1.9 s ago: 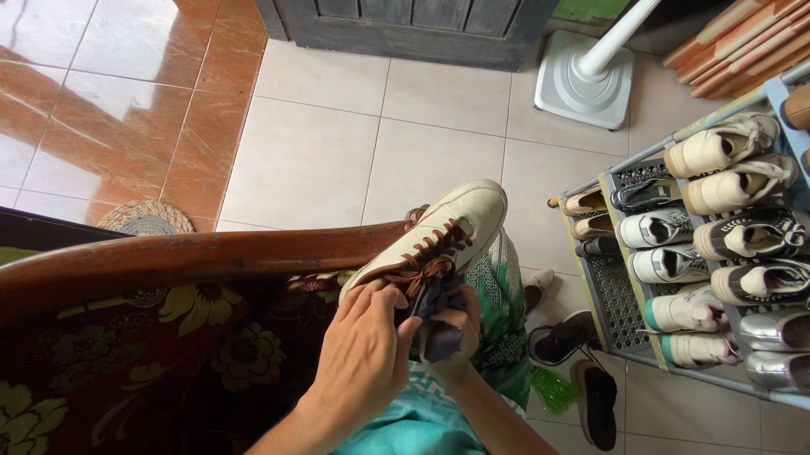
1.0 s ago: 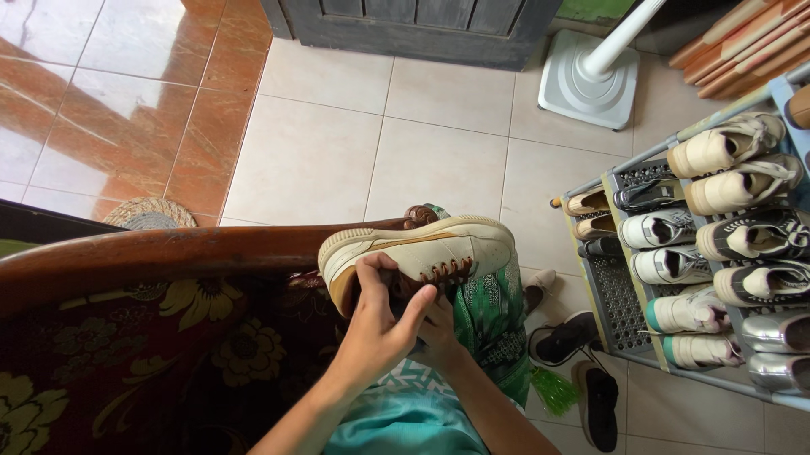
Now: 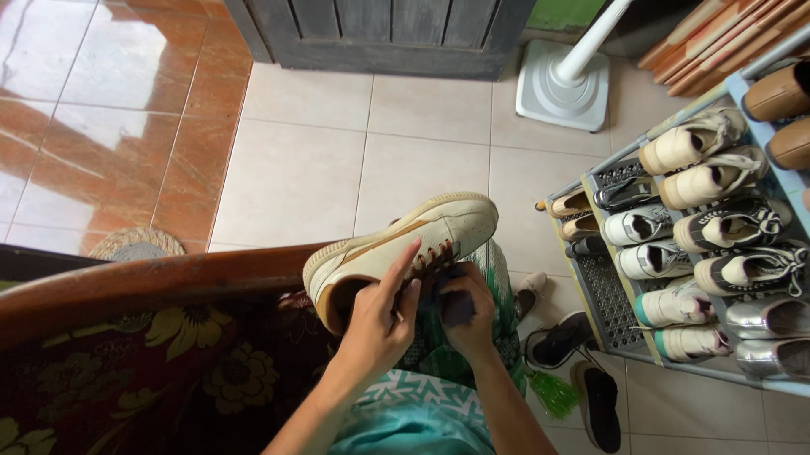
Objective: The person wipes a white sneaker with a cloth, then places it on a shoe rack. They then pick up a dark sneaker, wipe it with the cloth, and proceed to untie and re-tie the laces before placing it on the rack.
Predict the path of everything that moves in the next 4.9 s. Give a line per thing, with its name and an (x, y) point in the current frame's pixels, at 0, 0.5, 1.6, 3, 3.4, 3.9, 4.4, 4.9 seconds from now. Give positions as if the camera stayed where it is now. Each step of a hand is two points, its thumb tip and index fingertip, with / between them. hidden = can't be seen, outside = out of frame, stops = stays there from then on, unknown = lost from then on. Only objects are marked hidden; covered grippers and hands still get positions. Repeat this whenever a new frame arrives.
white sneaker with brown laces: (402, 253) (404, 256) (400, 274) (410, 251) (408, 255) (400, 257) (401, 264) (398, 264)
purple cloth: (451, 298) (447, 306) (473, 234) (456, 252) (415, 300) (375, 324) (419, 276) (416, 257)
left hand: (416, 290)/(417, 237) (417, 304)/(404, 240) (427, 314)/(436, 300) (427, 327)/(434, 294) (428, 343)/(432, 331) (422, 324)/(425, 299) (437, 332)/(437, 327) (438, 324)/(440, 311)
right hand: (436, 296)/(444, 290) (433, 300)/(440, 294) (467, 247)/(470, 228) (442, 254)/(451, 241) (399, 300)/(402, 276) (366, 317)/(356, 295) (397, 293)/(400, 260) (387, 265)/(394, 242)

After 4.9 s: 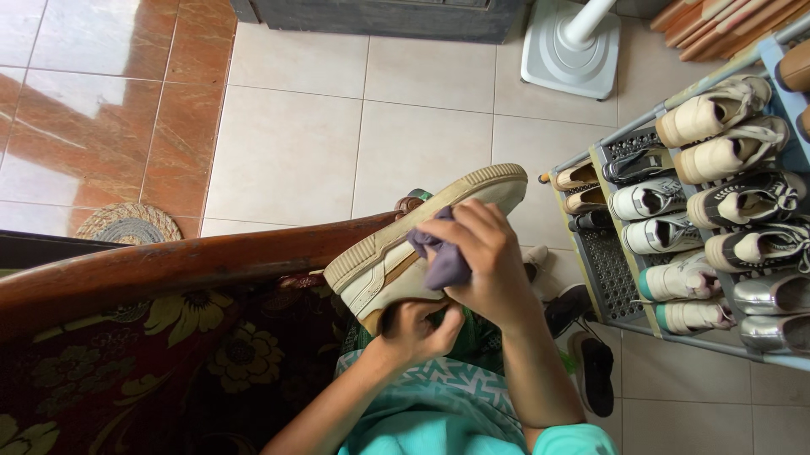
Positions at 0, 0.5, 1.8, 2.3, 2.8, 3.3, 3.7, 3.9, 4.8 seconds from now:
white sneaker with brown laces: (411, 253) (424, 240) (430, 242) (440, 237) (431, 235) (433, 230) (427, 228) (427, 229) (438, 234)
purple cloth: (439, 253) (442, 289) (426, 289) (415, 311) (411, 299) (424, 289) (414, 292) (420, 292) (425, 295)
left hand: (454, 316)/(455, 301) (462, 314)/(462, 299) (468, 320)/(459, 287) (468, 308)/(474, 277) (469, 305)/(471, 274) (464, 299)/(455, 264) (464, 310)/(461, 273) (469, 313)/(461, 273) (469, 312)/(467, 281)
right hand: (408, 261)/(416, 237) (421, 291)/(424, 272) (399, 310)/(408, 272) (397, 335)/(397, 291) (383, 329)/(390, 290) (406, 311)/(397, 284) (397, 316)/(390, 282) (406, 312)/(396, 279) (408, 308)/(398, 279)

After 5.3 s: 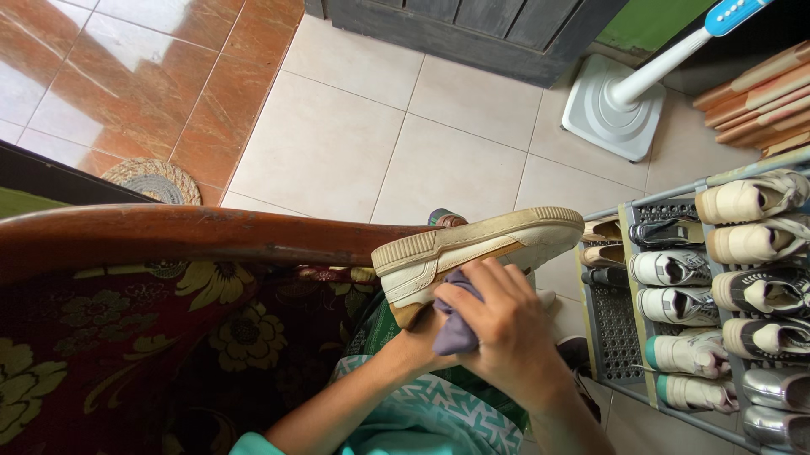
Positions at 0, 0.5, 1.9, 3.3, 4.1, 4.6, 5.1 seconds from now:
white sneaker with brown laces: (471, 253) (469, 249) (466, 237) (574, 242) (485, 201) (478, 201) (503, 204)
purple cloth: (456, 316) (466, 306) (463, 289) (561, 313) (495, 322) (494, 314) (496, 255)
left hand: (482, 339)/(486, 308) (466, 345)/(475, 317) (487, 315)/(489, 287) (501, 280)/(531, 256) (430, 227)/(424, 278) (409, 223)/(409, 253) (382, 211)/(416, 217)
right hand: (437, 333)/(438, 289) (442, 316)/(441, 288) (444, 299)/(445, 267) (537, 302)/(567, 304) (455, 334)/(513, 310) (458, 320)/(490, 290) (477, 270)/(505, 255)

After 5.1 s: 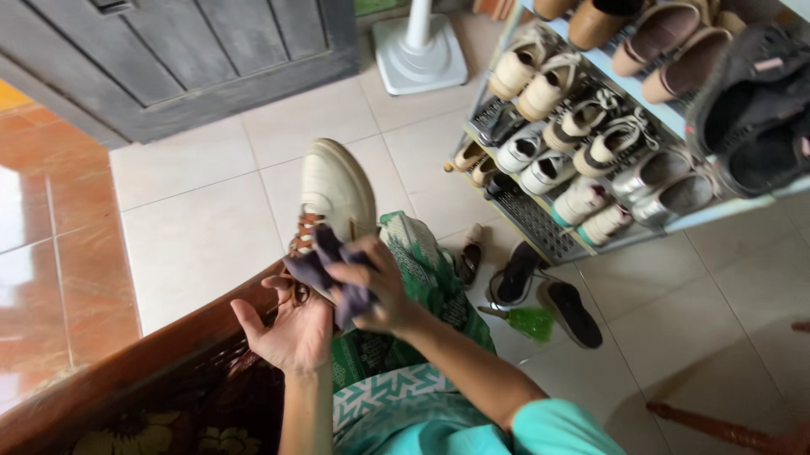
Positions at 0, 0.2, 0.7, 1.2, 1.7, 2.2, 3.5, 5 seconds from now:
white sneaker with brown laces: (334, 217) (326, 230) (335, 235) (336, 251) (291, 277) (298, 281) (300, 280) (310, 227)
purple cloth: (332, 272) (358, 289) (356, 296) (424, 185) (299, 242) (326, 183) (348, 229) (385, 282)
left hand: (230, 299)/(261, 282) (216, 305)/(249, 276) (231, 308)/(273, 259) (331, 351)/(326, 274) (345, 306)/(302, 256) (344, 298)/(279, 256) (339, 297)/(334, 305) (220, 328)/(232, 340)
right hand: (330, 293)/(333, 269) (349, 303)/(358, 287) (352, 307)/(355, 290) (413, 189)/(434, 177) (312, 258)/(292, 223) (325, 197)/(312, 172) (352, 251)/(345, 230) (361, 279)/(372, 265)

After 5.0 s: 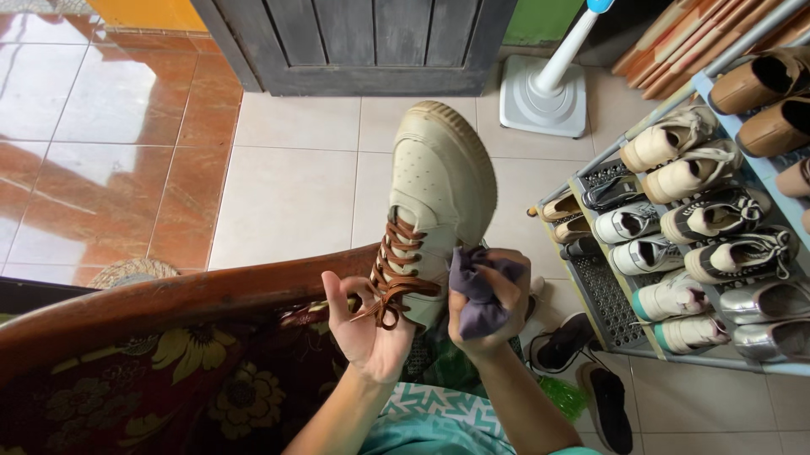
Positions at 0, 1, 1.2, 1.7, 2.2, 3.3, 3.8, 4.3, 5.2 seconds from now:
white sneaker with brown laces: (430, 215) (435, 195) (452, 177) (489, 45) (401, 118) (382, 138) (311, 131) (207, 106) (107, 34)
purple cloth: (481, 288) (452, 250) (416, 227) (460, 96) (405, 145) (391, 166) (328, 165) (250, 155) (246, 92)
gray tiered shoe rack: (690, 221) (690, 221) (690, 221) (690, 221) (763, 194) (699, 135) (583, 71) (432, 28) outside
left hand: (319, 272)/(336, 285) (387, 274)/(374, 226) (382, 246)/(395, 213) (430, 74)/(433, 79) (374, 105)/(373, 111) (367, 124)/(363, 130) (285, 117)/(281, 123) (165, 110)/(167, 113) (151, 44)/(134, 45)
right hand: (457, 278)/(477, 268) (423, 254)/(446, 231) (406, 270)/(424, 200) (507, 123)/(532, 71) (666, 95)/(671, 103) (604, 74)/(586, 70) (430, 60)/(417, 75) (288, 79)/(278, 101) (332, 97)/(270, 80)

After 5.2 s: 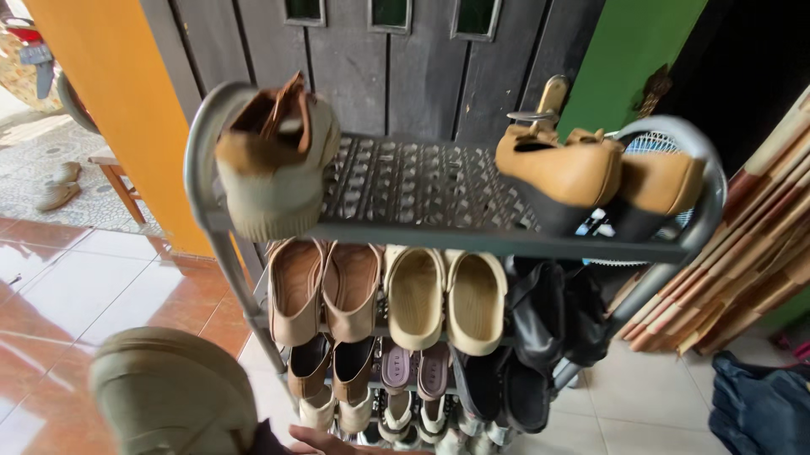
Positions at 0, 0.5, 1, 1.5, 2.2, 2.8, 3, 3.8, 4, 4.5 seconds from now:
white sneaker with brown laces: (177, 404) (360, 394) (454, 191) (482, 177) (415, 188) (385, 188) (388, 192) (362, 199) (378, 217) (378, 217)
purple cloth: (268, 441) outside (545, 259) (761, 334) (413, 208) (452, 220) (493, 195) (482, 304) (517, 309) (709, 403)
left hand: (206, 413)/(194, 407) outside (494, 197)/(443, 177) (622, 339)/(584, 282) (426, 284)/(359, 280) (423, 277)/(378, 210) (423, 269)/(352, 204) (389, 260)/(340, 219) (403, 278)/(344, 236) (423, 411)/(411, 383)
right hand: outside/(290, 431) outside/(445, 441) (578, 337)/(566, 299) outside (409, 246)/(414, 213) (457, 246)/(463, 200) (502, 191)/(521, 140) (487, 319)/(471, 277) (522, 322)/(517, 283) (729, 398)/(726, 355)

